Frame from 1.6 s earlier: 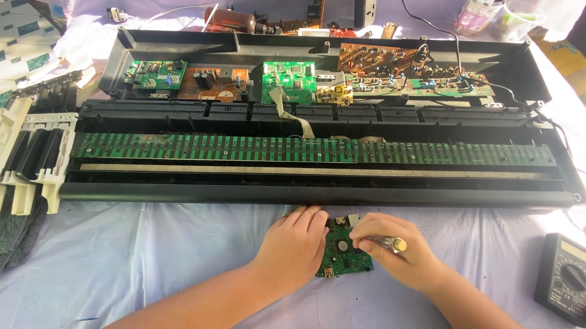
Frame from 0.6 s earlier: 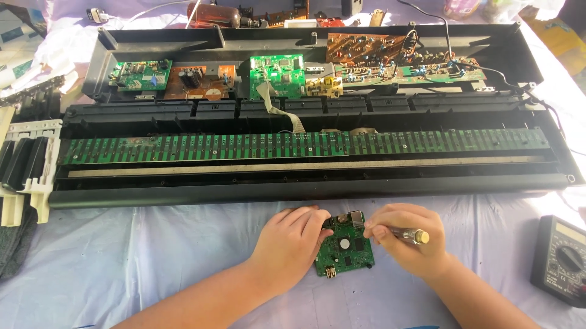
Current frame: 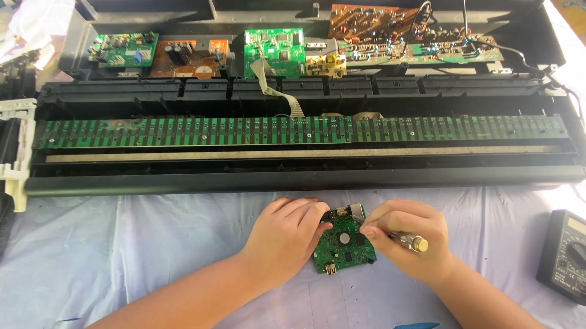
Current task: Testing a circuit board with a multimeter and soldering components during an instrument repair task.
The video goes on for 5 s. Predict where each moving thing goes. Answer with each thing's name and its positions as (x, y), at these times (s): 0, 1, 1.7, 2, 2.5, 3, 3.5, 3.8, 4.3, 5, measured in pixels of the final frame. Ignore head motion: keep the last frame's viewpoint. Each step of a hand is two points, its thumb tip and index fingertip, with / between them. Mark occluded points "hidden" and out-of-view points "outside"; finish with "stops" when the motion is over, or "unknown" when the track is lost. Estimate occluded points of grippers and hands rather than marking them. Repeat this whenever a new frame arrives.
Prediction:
clear tester screwdriver with gold cap: (397, 237) (385, 228) (391, 228) (389, 250) (389, 232) (389, 231) (390, 233) (391, 233) (392, 240) (384, 236)
right hand: (366, 228)/(377, 238) (360, 219)/(361, 235) (368, 214)/(366, 235) (356, 233)/(360, 245) (367, 220)/(359, 240) (367, 216)/(360, 240) (366, 217)/(360, 240) (367, 216)/(360, 238) (363, 222)/(361, 242) (356, 222)/(358, 247)

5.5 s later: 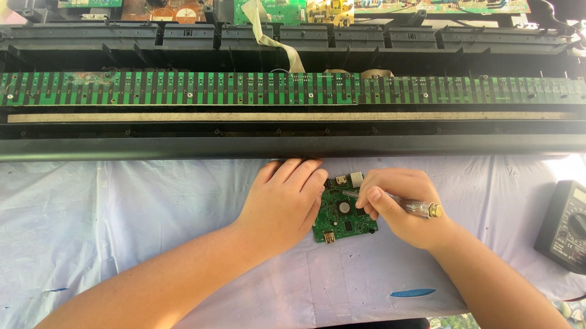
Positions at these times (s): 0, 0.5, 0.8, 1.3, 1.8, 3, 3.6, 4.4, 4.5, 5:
clear tester screwdriver with gold cap: (398, 204) (397, 209) (395, 210) (386, 213) (376, 214) (385, 209) (383, 212) (383, 210) (389, 207) (379, 216)
left hand: (318, 190)/(322, 181) (316, 189)/(322, 180) (309, 191)/(322, 179) (302, 189)/(323, 177) (303, 187)/(322, 180) (306, 188)/(322, 179) (306, 188)/(322, 179) (310, 189)/(322, 179) (311, 189)/(323, 179) (317, 186)/(321, 182)
right hand: (369, 187)/(364, 212) (370, 192)/(366, 220) (367, 197)/(365, 224) (353, 201)/(354, 225) (344, 208)/(339, 224) (357, 205)/(350, 219) (356, 205)/(350, 220) (354, 201)/(348, 218) (360, 198)/(353, 216) (350, 209)/(347, 226)

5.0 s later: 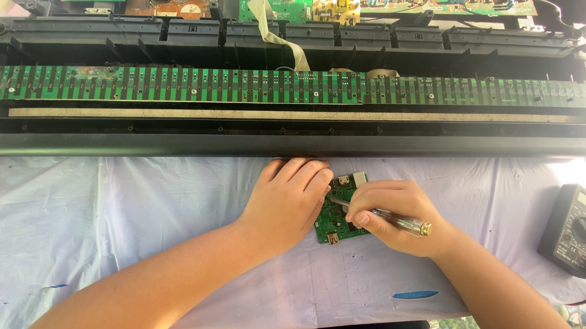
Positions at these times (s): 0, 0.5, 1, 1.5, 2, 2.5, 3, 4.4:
clear tester screwdriver with gold cap: (385, 217) (388, 218) (389, 217) (393, 211) (407, 210) (405, 213) (407, 217) (418, 198)
right hand: (355, 209)/(352, 226) (358, 210)/(360, 232) (360, 207)/(358, 231) (369, 198)/(361, 223) (380, 194)/(375, 225) (377, 202)/(373, 233) (380, 208)/(367, 229) (393, 177)/(376, 210)

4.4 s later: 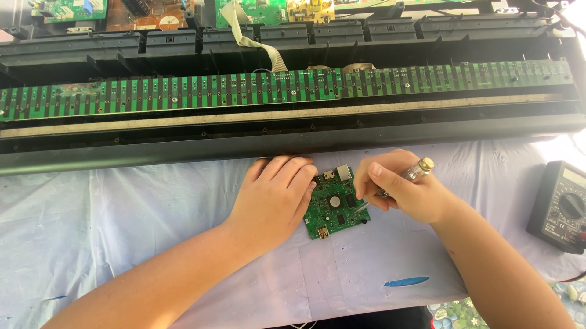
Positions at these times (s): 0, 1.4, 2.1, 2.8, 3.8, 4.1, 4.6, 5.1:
right hand: (370, 166)/(358, 200) (371, 170)/(358, 208) (374, 164)/(356, 198) (399, 159)/(369, 193) (381, 155)/(363, 183) (378, 156)/(363, 185) (384, 161)/(367, 190) (366, 166)/(364, 192)

